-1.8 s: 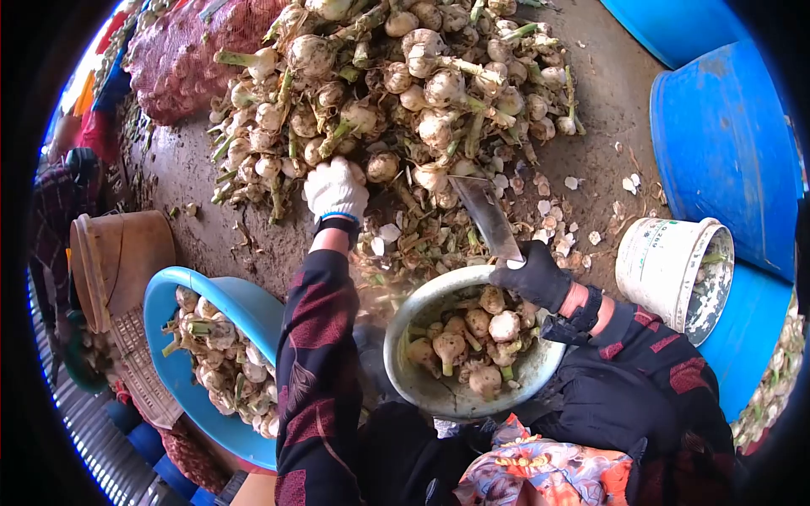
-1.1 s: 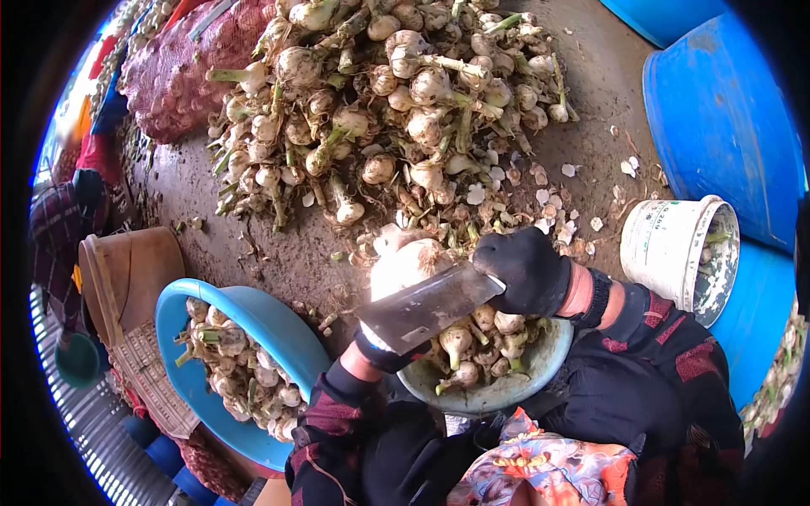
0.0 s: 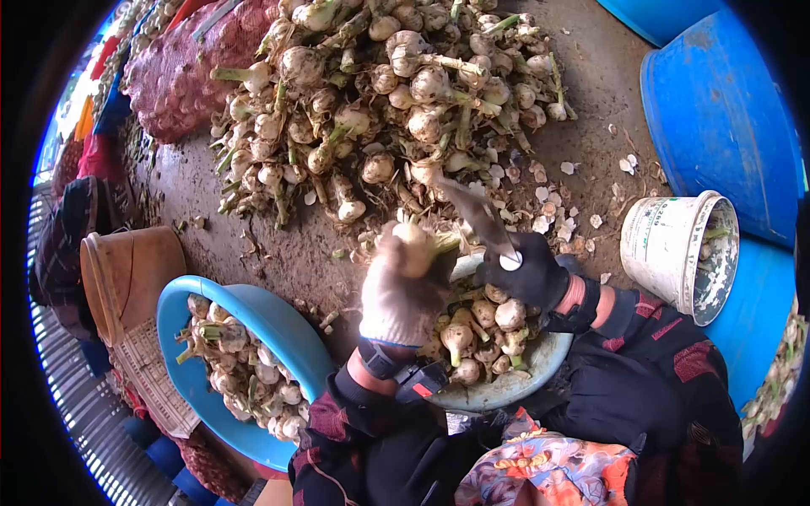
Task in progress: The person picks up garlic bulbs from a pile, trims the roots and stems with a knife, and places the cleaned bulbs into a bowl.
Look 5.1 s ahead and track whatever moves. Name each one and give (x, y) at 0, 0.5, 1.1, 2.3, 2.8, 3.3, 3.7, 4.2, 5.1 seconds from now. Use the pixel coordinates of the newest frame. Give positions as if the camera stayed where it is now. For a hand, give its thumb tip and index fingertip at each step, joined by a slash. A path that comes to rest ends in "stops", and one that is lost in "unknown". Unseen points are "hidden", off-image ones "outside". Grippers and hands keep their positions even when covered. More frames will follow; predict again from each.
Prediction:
cleaver knife: (481, 221) (473, 221) (496, 240) (494, 209) (499, 178) (489, 198) (496, 196) (438, 267) (461, 280)
garlic bulb: (411, 248) (480, 334) hidden hidden hidden hidden hidden hidden hidden
garlic bulb: (351, 210) (351, 210) (374, 216) (406, 229) (419, 262) (491, 310) hidden hidden hidden
garlic bulb: (378, 168) (378, 168) (378, 168) (378, 168) (378, 168) (378, 168) (376, 165) (416, 225) (440, 260)
left hand: (383, 243)/(406, 227) (455, 322)/(450, 265) (376, 211)/(371, 202) (380, 243)/(435, 221) (434, 266)/(421, 232) (407, 203)/(376, 186) (388, 180)/(363, 170) (429, 244)/(416, 202) (460, 279)/(475, 269)
right hand: (480, 273)/(493, 268) (485, 271)/(490, 263) (490, 270)/(497, 260) (489, 274)/(502, 269) (488, 252)/(493, 236) (495, 263)/(501, 255) (499, 256)/(505, 252) (489, 260)/(494, 244) (491, 268)/(493, 252)

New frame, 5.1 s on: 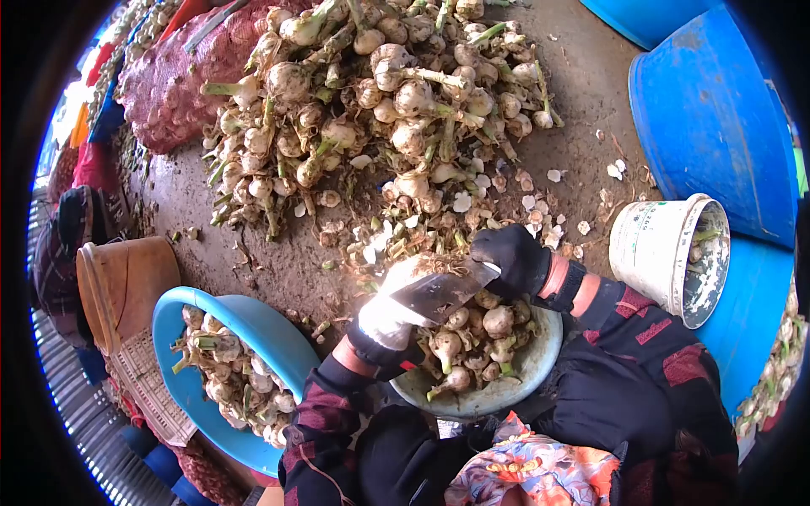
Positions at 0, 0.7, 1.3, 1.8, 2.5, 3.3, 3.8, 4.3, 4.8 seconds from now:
cleaver knife: (445, 291) (466, 252) (483, 189) (496, 200) (511, 194) (502, 197) (426, 314) (439, 325) (484, 225)
garlic bulb: (424, 272) (404, 261) (408, 269) (494, 360) stops
garlic bulb: (413, 183) (413, 183) (413, 183) (413, 183) (377, 239) (377, 242) (418, 266) (434, 281) (403, 245)
left hand: (442, 291)/(457, 281) (418, 275)/(417, 225) (399, 255)/(405, 234) (444, 257)/(418, 215) (398, 256)/(379, 231) (393, 255)/(373, 229) (440, 271)/(415, 235) (458, 308)/(454, 279) (383, 255)/(428, 231)
right hand: (475, 279)/(476, 263) (489, 268)/(494, 266) (483, 254)/(486, 246) (498, 262)/(506, 257) (508, 251)/(514, 247) (501, 256)/(510, 253) (481, 292)/(483, 276) (490, 301)/(480, 283) (488, 276)/(498, 272)

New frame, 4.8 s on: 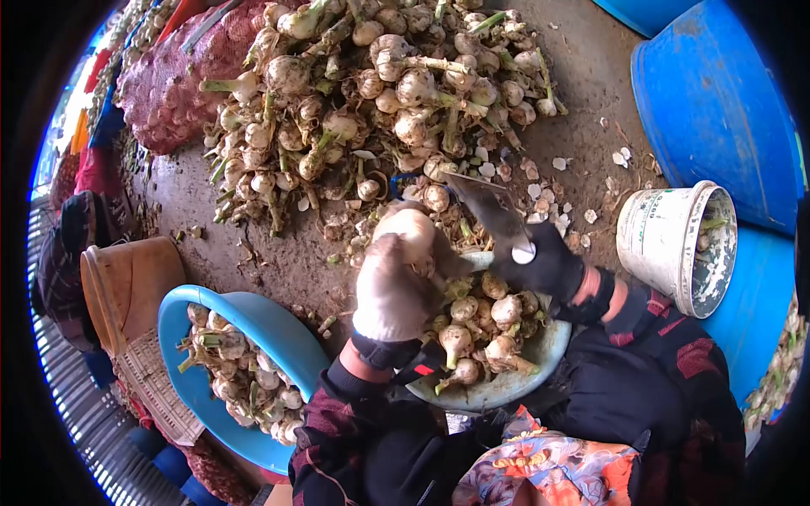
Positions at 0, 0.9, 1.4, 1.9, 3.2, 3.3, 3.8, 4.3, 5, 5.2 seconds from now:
cleaver knife: (490, 213) (478, 226) (524, 175) (460, 249) (463, 281) (463, 281) (452, 234) (488, 191) (502, 199) (498, 197)
garlic bulb: (408, 234) (460, 317) (468, 301) hidden hidden hidden hidden hidden hidden hidden
garlic bulb: (435, 197) (435, 197) (433, 188) (447, 224) (449, 266) (450, 267) (483, 270) (458, 254) (477, 324) (477, 324)
left hand: (386, 243)/(433, 218) (458, 301)/(468, 267) (449, 183)/(440, 174) (466, 255)/(445, 197) (467, 295)/(481, 275) (470, 301)/(475, 276) (491, 300)/(479, 244) (466, 256)/(463, 229) (417, 172)/(414, 179) (433, 144)/(430, 154)
right hand: (495, 264)/(505, 260) (491, 280)/(496, 269) (518, 238)/(524, 232) (503, 252)/(506, 244) (506, 275)/(502, 258) (507, 271)/(502, 257) (489, 287)/(503, 260) (487, 262)/(490, 249) (520, 242)/(524, 236) (516, 242)/(523, 236)

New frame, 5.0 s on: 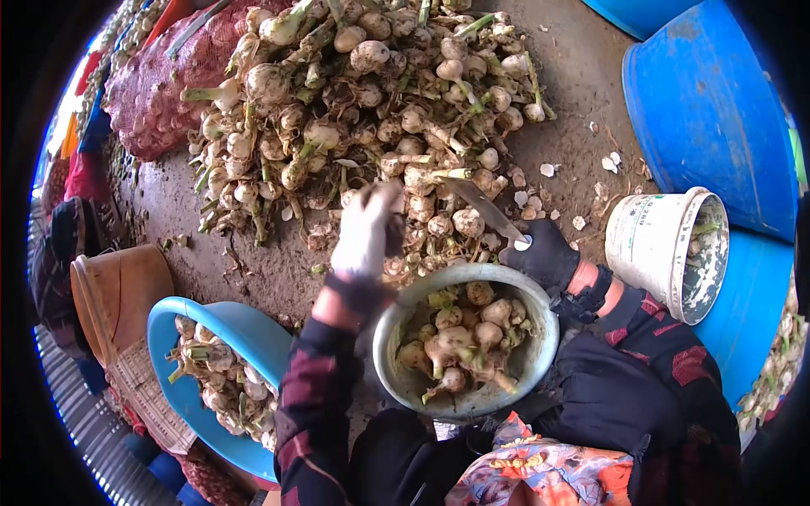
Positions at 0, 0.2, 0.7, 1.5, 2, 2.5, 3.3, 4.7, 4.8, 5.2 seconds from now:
cleaver knife: (487, 210) (483, 208) (445, 260) (493, 198) (499, 185) (504, 185) (505, 189) (470, 230) (502, 211) (449, 295)
garlic bulb: (418, 178) (408, 167) (399, 213) (417, 246) (430, 289) (412, 269) hidden hidden hidden hidden
garlic bulb: hidden hidden (427, 184) (427, 184) (427, 184) (427, 184) (430, 180) (460, 311) (462, 297) (364, 206)
left hand: (398, 186)/(396, 191) (417, 153)/(413, 163) (413, 219)/(406, 199) (429, 249)/(454, 249) (437, 286)/(441, 279) (425, 263)/(417, 262) (445, 200)/(412, 188) (468, 349)/(477, 325) (478, 379)/(486, 291) (327, 222)/(374, 200)
right hand: (505, 254)/(509, 247) (501, 254)/(508, 247) (490, 261)/(500, 250) (486, 269)/(497, 260) (495, 269)/(502, 255) (491, 264)/(498, 258) (505, 255)/(511, 252) (504, 243)/(507, 233) (525, 226)/(528, 224) (471, 313)/(480, 298)

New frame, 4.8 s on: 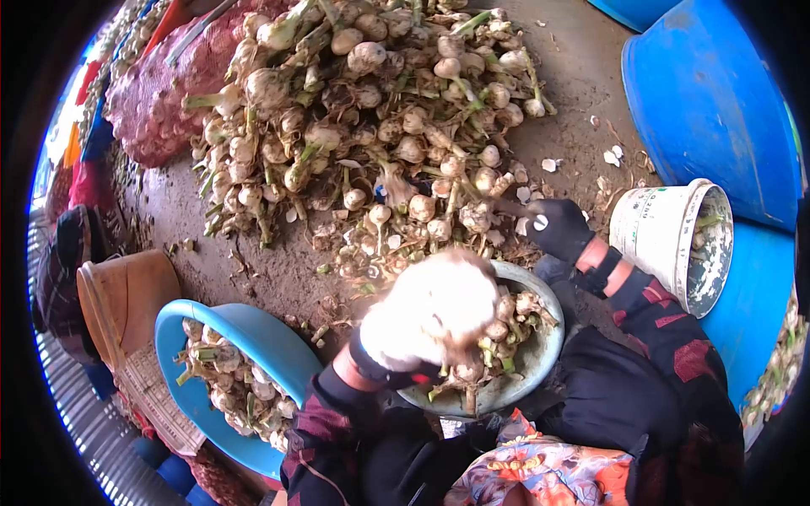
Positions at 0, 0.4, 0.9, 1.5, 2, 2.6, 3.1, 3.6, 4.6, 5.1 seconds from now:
cleaver knife: (504, 207) (450, 292) (457, 243) (523, 173) (521, 213) (454, 290) (515, 179) (520, 158) (522, 177) (469, 242)
garlic bulb: (463, 293) (363, 206) (338, 247) (534, 325) stops
garlic bulb: hidden hidden hidden (450, 178) (417, 165) (448, 249) (418, 218) (429, 255) hidden hidden
garlic bulb: (421, 207) (421, 207) (421, 207) (421, 207) (421, 207) (421, 207) (421, 207) (421, 207) (418, 206) (412, 223)
left hand: (479, 375)/(486, 287) (328, 223)/(373, 200) (319, 258)/(347, 222) (466, 186)/(434, 185) (438, 182)/(436, 162) (459, 294)/(470, 281) (391, 222)/(448, 224) (445, 253)/(439, 239) (419, 212)/(431, 206) (434, 237)/(421, 199)
right hand: (527, 222)/(530, 219) (473, 309)/(482, 295) (475, 287)/(478, 272) (514, 237)/(522, 230) (522, 236)/(530, 229) (503, 268)/(506, 251) (507, 249)/(514, 244) (509, 231)/(517, 220) (516, 244)/(522, 237) (501, 262)/(510, 250)

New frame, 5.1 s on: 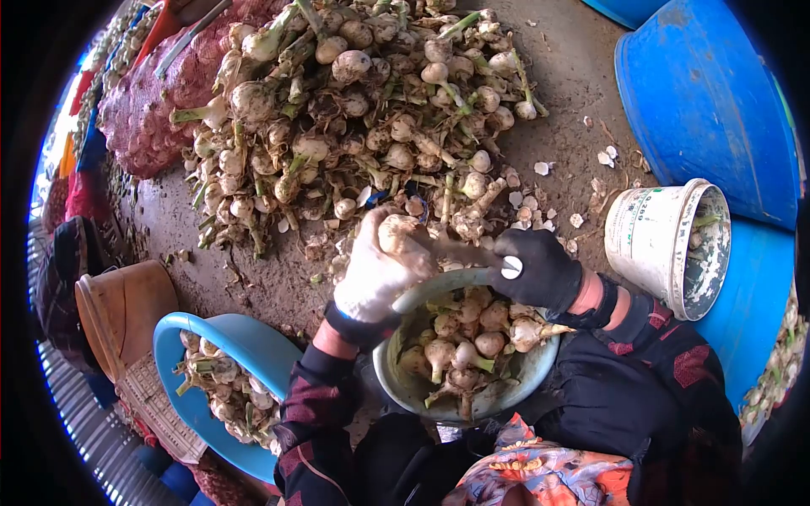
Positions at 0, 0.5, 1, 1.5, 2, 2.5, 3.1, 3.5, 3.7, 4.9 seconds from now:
cleaver knife: (458, 254) (437, 315) (460, 287) (471, 221) (454, 243) (513, 192) (445, 274) (445, 306) (474, 240) (468, 239)
garlic bulb: (400, 235) (433, 273) (442, 292) (395, 229) (404, 276) (476, 331) (476, 331) hidden hidden hidden
garlic bulb: (437, 238) (437, 238) (437, 238) (435, 237) (433, 236) (432, 236) (428, 239) (442, 266) (498, 336) (469, 331)
left hand: (422, 251)/(409, 211) (453, 285)/(460, 264) (461, 341)/(482, 307) (364, 236)/(409, 217) (414, 280)/(414, 248) (425, 242)/(443, 231) (460, 260)/(431, 222) (457, 319)/(467, 282) (495, 357)/(504, 320) (467, 330)/(467, 304)
right hand: (491, 273)/(500, 261) (488, 298)/(486, 279) (494, 262)/(495, 252) (472, 300)/(482, 286) (481, 300)/(482, 286) (511, 257)/(518, 250) (491, 275)/(502, 265) (491, 288)/(493, 271) (507, 253)/(510, 248) (492, 289)/(498, 277)

